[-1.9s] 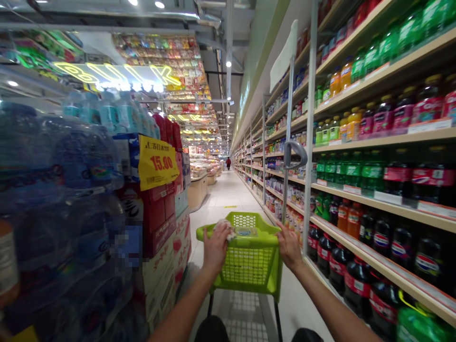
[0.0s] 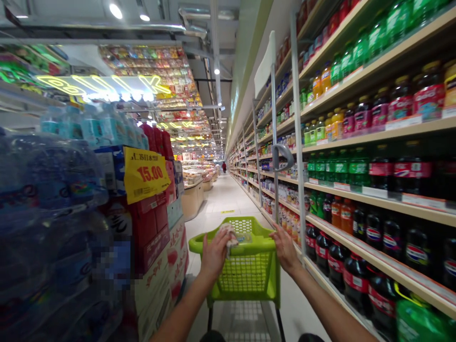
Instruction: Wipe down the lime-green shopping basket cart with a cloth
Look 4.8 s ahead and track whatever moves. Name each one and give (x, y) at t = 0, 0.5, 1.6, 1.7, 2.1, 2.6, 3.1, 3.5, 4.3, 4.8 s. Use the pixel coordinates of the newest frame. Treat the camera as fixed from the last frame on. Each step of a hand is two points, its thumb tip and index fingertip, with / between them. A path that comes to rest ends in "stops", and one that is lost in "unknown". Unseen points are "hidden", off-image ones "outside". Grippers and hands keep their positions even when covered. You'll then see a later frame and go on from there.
small white cloth: (229, 235) (239, 242) (251, 238) (257, 235) (257, 235) (264, 230) (265, 230) (274, 233) (283, 241) (301, 231)
left hand: (229, 244)/(237, 237) (223, 254)/(222, 237) (222, 248)/(218, 242) (224, 247)/(219, 241) (231, 245)/(227, 241) (231, 247)/(228, 242) (243, 254)/(240, 249) (259, 262)/(251, 246) (240, 286)/(241, 257) (242, 290)/(241, 259)
right hand: (276, 235)/(272, 223) (240, 249)/(235, 234) (261, 247)/(252, 235) (266, 246)/(258, 233) (267, 243)/(260, 232) (265, 241)/(257, 230) (270, 233)/(264, 224) (282, 241)/(273, 232) (286, 247)/(277, 240) (304, 250)/(295, 236)

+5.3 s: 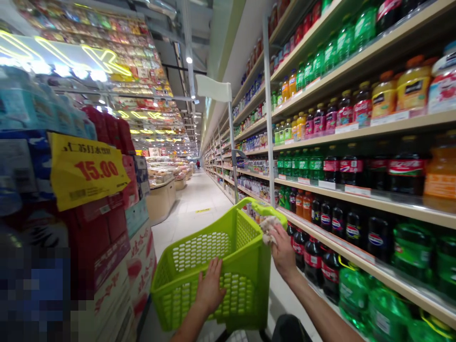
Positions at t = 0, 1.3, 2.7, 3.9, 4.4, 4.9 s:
lime-green shopping basket cart: (218, 266) (224, 265) (218, 273) (221, 261) (226, 253) (226, 253)
small white cloth: (269, 229) (237, 258) (170, 293) (235, 266) (255, 269) (256, 277)
left hand: (218, 293)/(219, 262) (233, 262)/(234, 254) (166, 317)/(176, 294) (237, 285)/(243, 282) (259, 279)/(262, 280) (262, 281)/(264, 281)
right hand: (274, 247)/(266, 236) (250, 253)/(245, 243) (247, 255)/(242, 247) (255, 245)/(247, 235) unknown

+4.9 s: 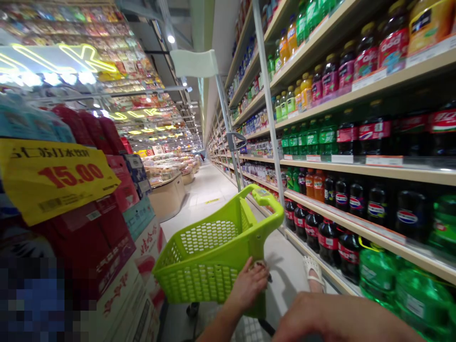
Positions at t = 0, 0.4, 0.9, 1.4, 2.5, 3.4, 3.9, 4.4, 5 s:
lime-green shopping basket cart: (219, 255) (219, 255) (213, 259) (219, 259) (221, 266) (222, 263) (226, 264) (226, 266) (228, 258)
small white cloth: (262, 269) (257, 250) (230, 242) (212, 258) (218, 254) (195, 264) (216, 255) (215, 257) (197, 266)
left hand: (269, 274)/(272, 273) (262, 259)/(266, 255) (229, 248)/(235, 237) (214, 256)/(223, 249) (211, 261)/(219, 249) (193, 276)/(203, 258) (209, 267)/(218, 252) (208, 267)/(217, 254) (195, 270)/(204, 257)
right hand: outside (269, 230)/(260, 228) (261, 221)/(260, 224) (253, 223)/(253, 221) (234, 246)/(232, 245) (237, 250)/(234, 250) (241, 244)/(238, 245) (242, 246)/(238, 245) (246, 240)/(242, 240)

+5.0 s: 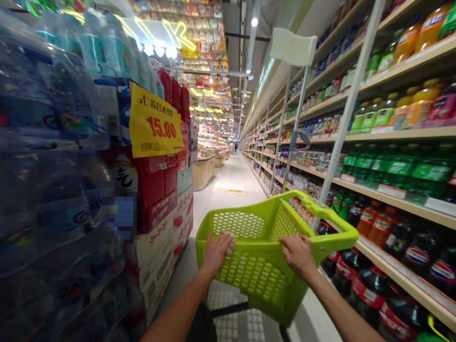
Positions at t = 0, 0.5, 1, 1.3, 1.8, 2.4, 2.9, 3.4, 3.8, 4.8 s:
lime-green shopping basket cart: (265, 253) (271, 242) (273, 238) (272, 236) (270, 235) (272, 237) stops
small white cloth: (229, 244) (258, 256) (273, 265) (257, 254) (256, 255) (281, 262) (254, 253) (255, 280) (275, 303) (253, 252)
left hand: (226, 246)/(236, 239) (256, 258)/(262, 255) (265, 272)/(272, 267) (257, 265)/(263, 259) (256, 264)/(263, 259) (276, 275)/(282, 271) (252, 264)/(260, 260) (257, 285)/(264, 282) (286, 313)/(290, 311) (258, 259)/(263, 255)
right hand: (285, 245)/(279, 243) (275, 251)/(271, 242) (282, 263)/(277, 257) (284, 267)/(278, 269) (288, 268)/(283, 273) (295, 270)/(287, 258) (295, 272)/(286, 260) (306, 278)/(297, 262) (311, 276)/(300, 261) (296, 272)/(292, 263)

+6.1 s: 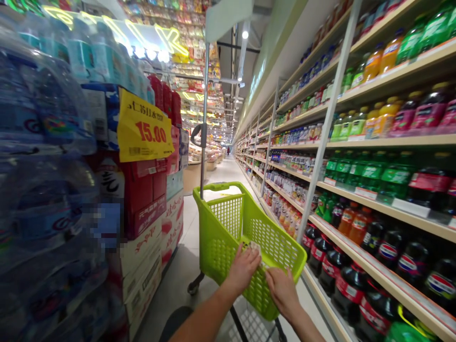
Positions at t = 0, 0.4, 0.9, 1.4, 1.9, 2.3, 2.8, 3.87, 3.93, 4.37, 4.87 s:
lime-green shopping basket cart: (244, 245) (236, 250) (227, 254) (230, 252) (234, 252) (236, 251) (238, 250) (247, 249) (246, 250) (245, 257) (242, 256)
small white cloth: (254, 250) (217, 226) (194, 221) (193, 218) (213, 231) (206, 220) (214, 225) (228, 242) (228, 246) (297, 266) (282, 261)
left hand: (255, 263)/(260, 257) (216, 236)/(224, 231) (192, 231)/(202, 225) (190, 230)/(200, 222) (211, 240)/(219, 230) (204, 228)/(212, 221) (212, 232)/(220, 226) (217, 247)/(223, 230) (216, 248)/(222, 231) (218, 253)/(224, 234) (219, 250)/(228, 234)
right hand: (268, 271)/(266, 278) (271, 272)/(267, 268) (270, 265)/(267, 267) (272, 264)/(273, 273) (276, 264)/(276, 272) (279, 264)/(278, 273) (284, 263)/(285, 276) (231, 248)/(226, 233) (236, 250)/(228, 235) (302, 269)/(295, 258) unknown

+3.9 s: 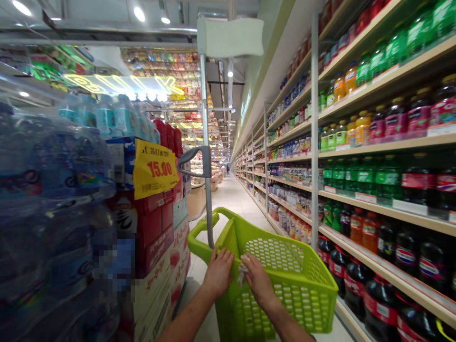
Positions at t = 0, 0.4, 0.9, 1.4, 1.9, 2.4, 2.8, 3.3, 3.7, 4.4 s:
lime-green shopping basket cart: (261, 274) (261, 281) (257, 280) (261, 282) (264, 283) (268, 294) (267, 286) (269, 282) (267, 285) (264, 282)
small white cloth: (242, 272) (317, 285) (300, 282) (282, 278) (249, 273) (209, 224) (211, 249) (216, 269) (222, 272) (259, 299)
left hand: (230, 275)/(235, 255) (233, 280)/(237, 258) (234, 277)/(240, 258) (236, 282)/(242, 259) (235, 286)/(243, 264) (199, 273)/(207, 248) (196, 275)/(205, 247) (192, 274)/(205, 248) (193, 270)/(204, 247) (228, 274)/(237, 259)
right hand: (250, 274)/(241, 259) (323, 288)/(314, 277) unknown

